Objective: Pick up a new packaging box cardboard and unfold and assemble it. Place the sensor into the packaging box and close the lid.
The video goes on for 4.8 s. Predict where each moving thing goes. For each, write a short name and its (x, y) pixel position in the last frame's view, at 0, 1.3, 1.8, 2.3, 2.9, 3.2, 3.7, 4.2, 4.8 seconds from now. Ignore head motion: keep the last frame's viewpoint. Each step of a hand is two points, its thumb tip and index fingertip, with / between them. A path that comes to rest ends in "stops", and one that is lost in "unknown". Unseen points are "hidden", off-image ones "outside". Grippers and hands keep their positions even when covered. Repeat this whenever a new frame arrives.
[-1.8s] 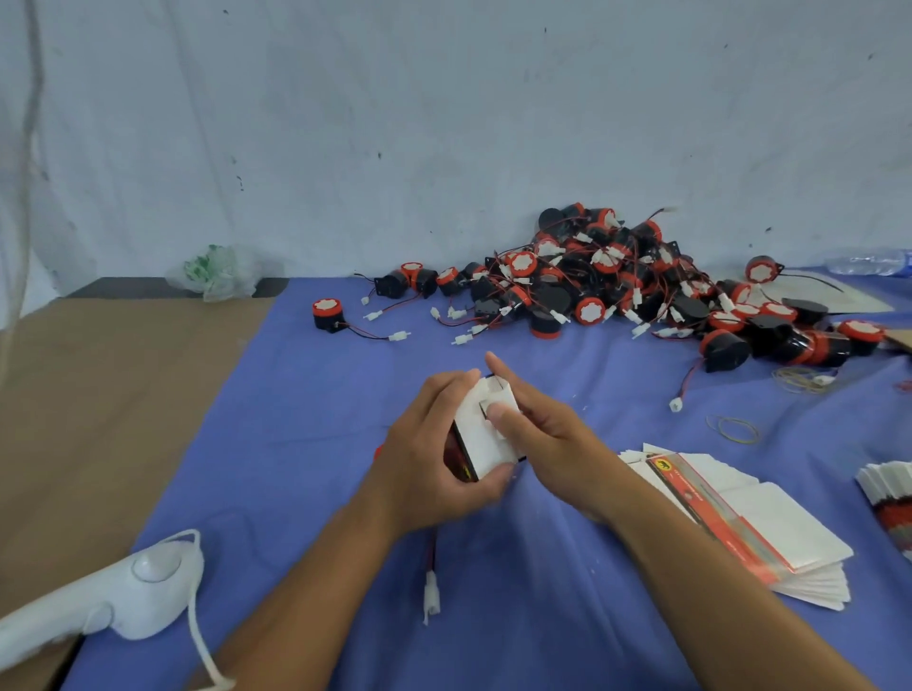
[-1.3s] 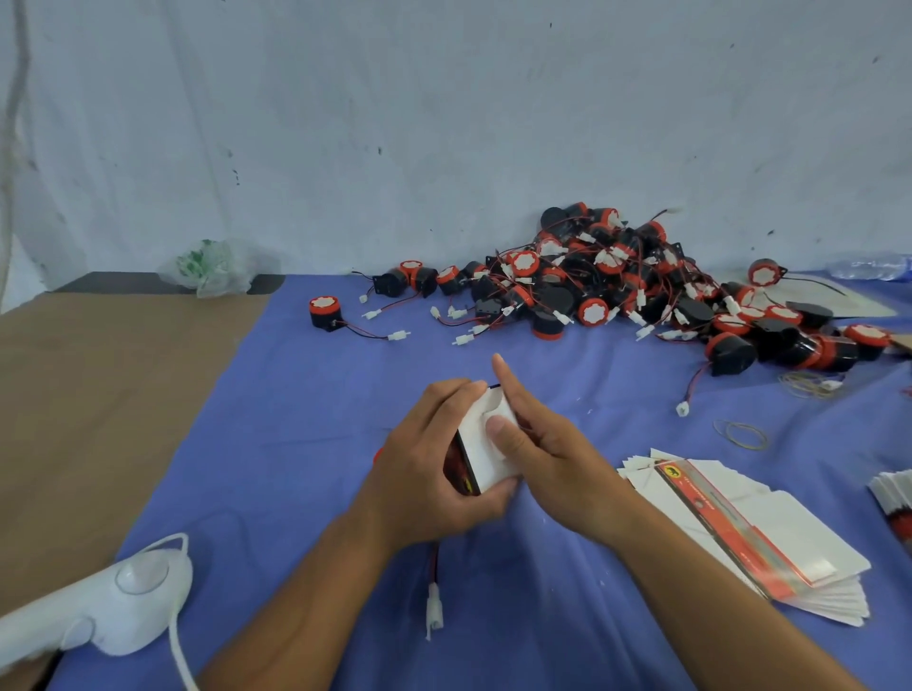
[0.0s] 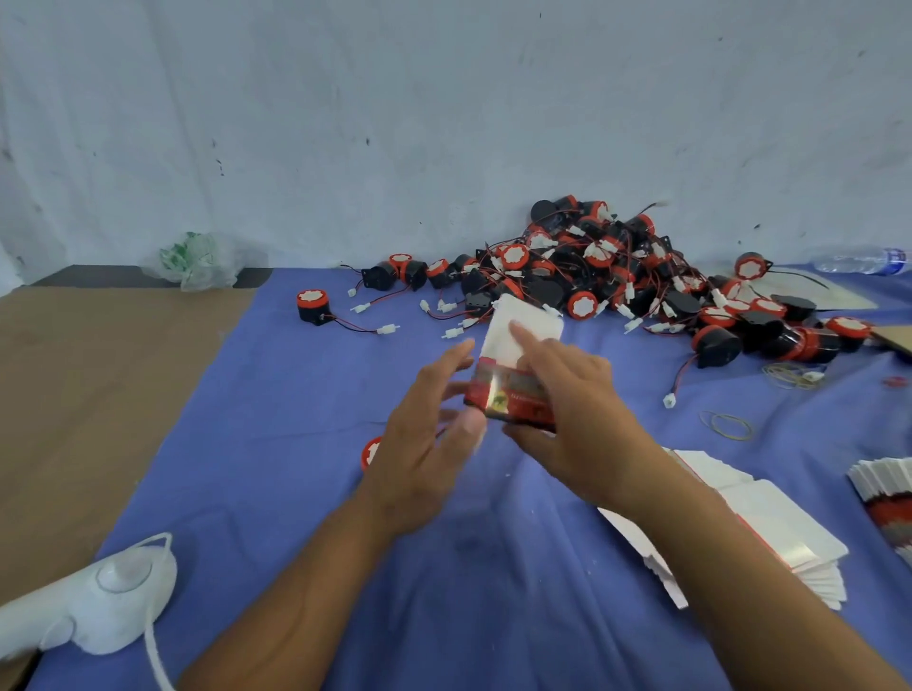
red and white cardboard box: (513, 378) (461, 406) (441, 392) (375, 358) (432, 431) (435, 433) (444, 431) (447, 442) (437, 432)
red and black round sensor: (372, 454) (372, 454) (372, 454) (409, 464) (438, 425) (425, 428) (428, 429) (433, 436) (421, 426)
left hand: (490, 408)/(477, 342) (405, 368)/(461, 378) (415, 371)/(429, 376) (322, 332)/(355, 342) (412, 393)/(425, 423) (437, 419)/(423, 419) (432, 429)/(417, 417) (439, 435)/(420, 425) (427, 424)/(414, 421)
right hand: (503, 419)/(508, 324) (452, 431)/(480, 369) (468, 412)/(477, 367) (403, 483)/(405, 440) (422, 453)/(448, 412) (424, 447)/(433, 444) (490, 373)/(483, 363) (472, 405)/(463, 365) (460, 397)/(441, 370)

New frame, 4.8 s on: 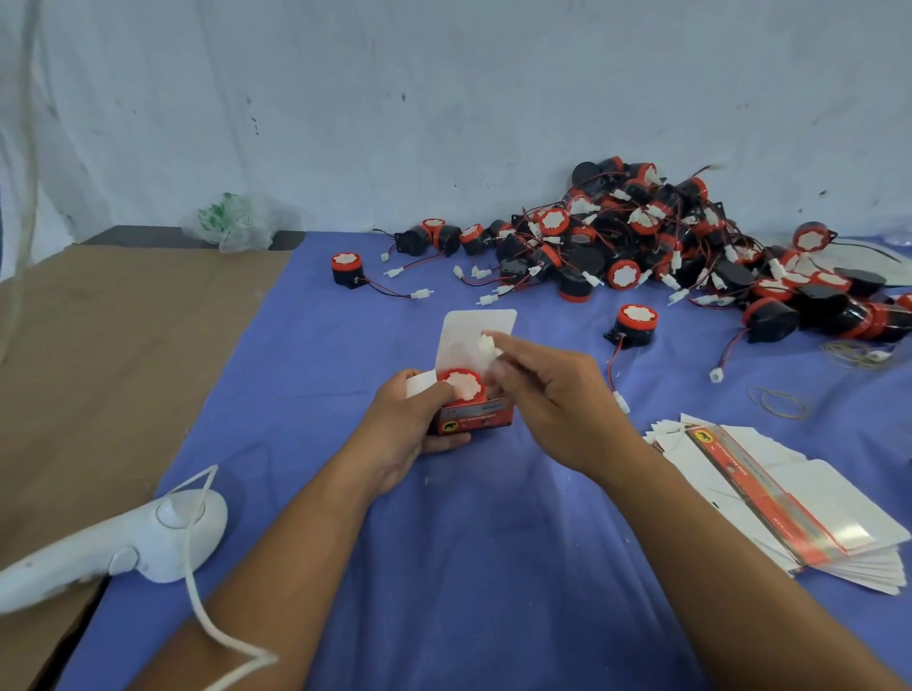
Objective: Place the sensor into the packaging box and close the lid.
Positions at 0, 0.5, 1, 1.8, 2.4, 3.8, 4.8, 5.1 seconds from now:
red and white cardboard box: (473, 396) (480, 407) (482, 413) (482, 413) (491, 406) (490, 424) stops
red and black round sensor: (460, 388) (470, 395) (472, 400) (475, 401) (491, 401) hidden hidden hidden
left hand: (464, 387)/(450, 384) (477, 393)/(455, 386) (469, 399)/(455, 392) (473, 395)/(453, 382) (488, 400)/(478, 387) (480, 402)/(509, 397) (469, 408)/(488, 384) (465, 386)/(489, 381)
right hand: (502, 360)/(482, 332) (523, 341)/(520, 355) (520, 370)/(517, 362) (511, 389)/(498, 398) (499, 389)/(532, 362) (501, 401)/(484, 381) (502, 409)/(488, 389) (509, 392)/(490, 387)

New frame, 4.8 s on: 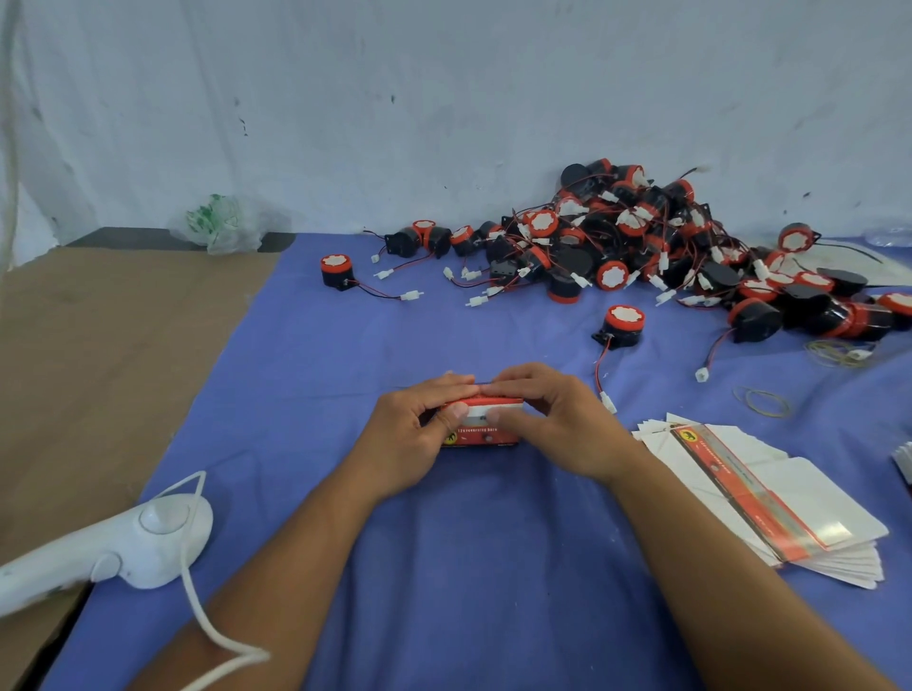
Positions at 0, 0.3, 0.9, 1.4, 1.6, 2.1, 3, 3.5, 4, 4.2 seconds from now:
left hand: (457, 409)/(476, 385) (453, 388)/(476, 382) (480, 439)/(479, 379) (454, 392)/(477, 383) (452, 392)/(475, 385) (453, 407)/(477, 398) (473, 428)/(476, 408) (485, 396)/(479, 356) (490, 410)/(486, 376) (490, 412)/(487, 375)
right hand: (489, 410)/(475, 391) (496, 393)/(477, 388) (497, 393)/(480, 393) (499, 389)/(487, 387) (499, 389)/(486, 387) (493, 401)/(483, 396) (498, 444)/(479, 401) (492, 383)/(495, 370) (493, 384)/(492, 378) (491, 388)/(486, 379)

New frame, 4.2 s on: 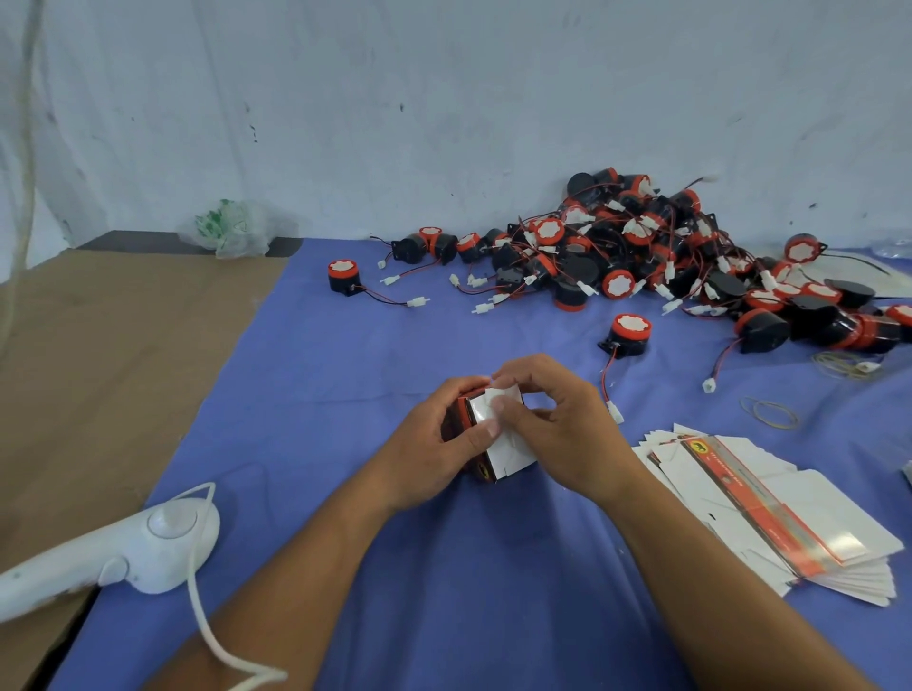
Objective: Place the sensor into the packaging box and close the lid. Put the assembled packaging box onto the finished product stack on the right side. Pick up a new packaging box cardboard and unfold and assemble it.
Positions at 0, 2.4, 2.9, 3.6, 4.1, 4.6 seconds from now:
red and white cardboard box: (775, 504) (775, 504) (760, 541) (781, 526) (805, 341) (512, 403)

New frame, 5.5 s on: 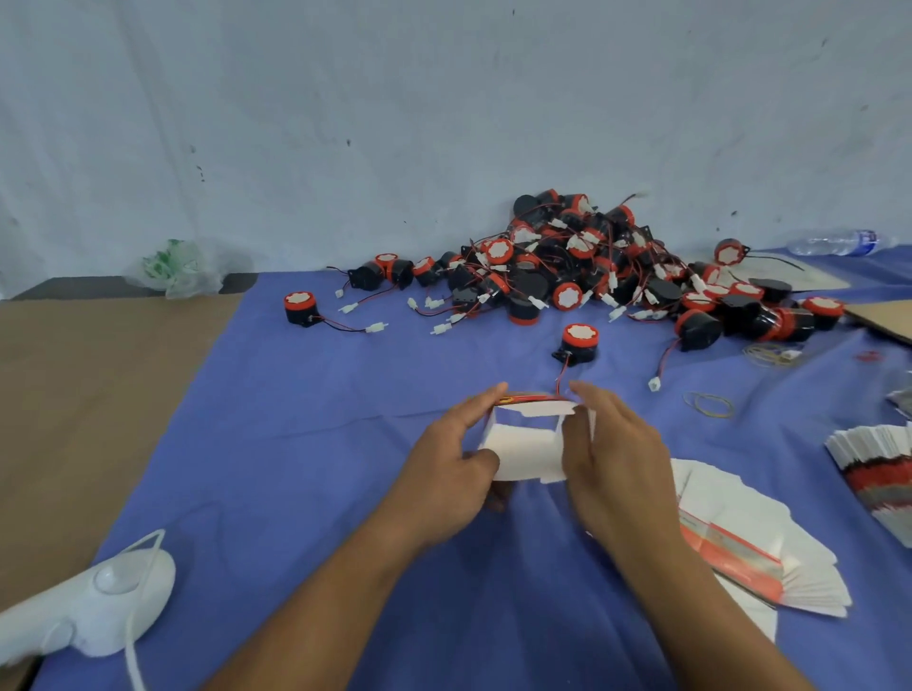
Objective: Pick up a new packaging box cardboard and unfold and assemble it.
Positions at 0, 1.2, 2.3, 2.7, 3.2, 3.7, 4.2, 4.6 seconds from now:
red and white cardboard box: (532, 439) (530, 448) (516, 435) (512, 420) (526, 453) (500, 449) (501, 453) (511, 462)
left hand: (491, 457)/(515, 381) (524, 442)/(553, 406) (510, 412)/(535, 379) (495, 398)/(458, 364) (549, 485)/(518, 390) (531, 476)/(502, 407) (530, 491)/(498, 404) (523, 497)/(507, 415)
right hand: (584, 407)/(567, 386) (538, 420)/(519, 407) (539, 406)/(518, 385) (525, 414)/(528, 404) (516, 431)/(528, 444) (514, 434)/(521, 451) (506, 445)/(489, 415) (497, 448)/(492, 429)

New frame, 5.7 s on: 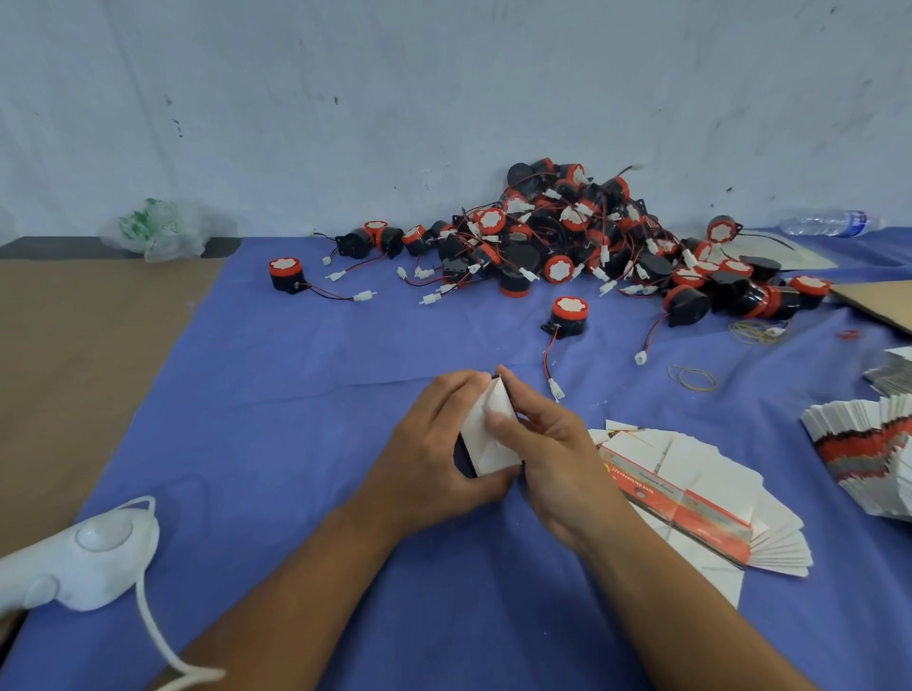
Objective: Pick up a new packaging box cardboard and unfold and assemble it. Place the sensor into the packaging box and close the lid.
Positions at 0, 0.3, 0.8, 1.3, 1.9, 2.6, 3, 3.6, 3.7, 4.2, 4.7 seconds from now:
red and white cardboard box: (489, 427) (488, 426) (484, 402) (517, 409) (472, 400) (475, 398) (466, 404) (462, 406) (462, 407) (478, 404) (476, 406)
red and black round sensor: (569, 316) (569, 316) (569, 316) (569, 316) (569, 316) (566, 280) (460, 386) (457, 392) (460, 390) (464, 405) (464, 405)
left hand: (514, 455)/(483, 382) (517, 452)/(477, 375) (463, 403)/(462, 365) (479, 424)/(457, 416) (454, 412)/(432, 400) (467, 422)/(439, 391) (475, 426)/(448, 386) (468, 423)/(449, 375) (467, 422)/(452, 370) (469, 429)/(469, 395) (468, 428)/(469, 396)
right hand: (488, 414)/(490, 367) (496, 399)/(485, 367) (488, 451)/(462, 380) (531, 402)/(548, 407) (517, 357)/(544, 399) (556, 273)/(575, 249) (475, 407)/(446, 378) (486, 403)/(464, 403) (484, 402)/(471, 400) (529, 346)/(530, 314) (533, 332)/(527, 300)

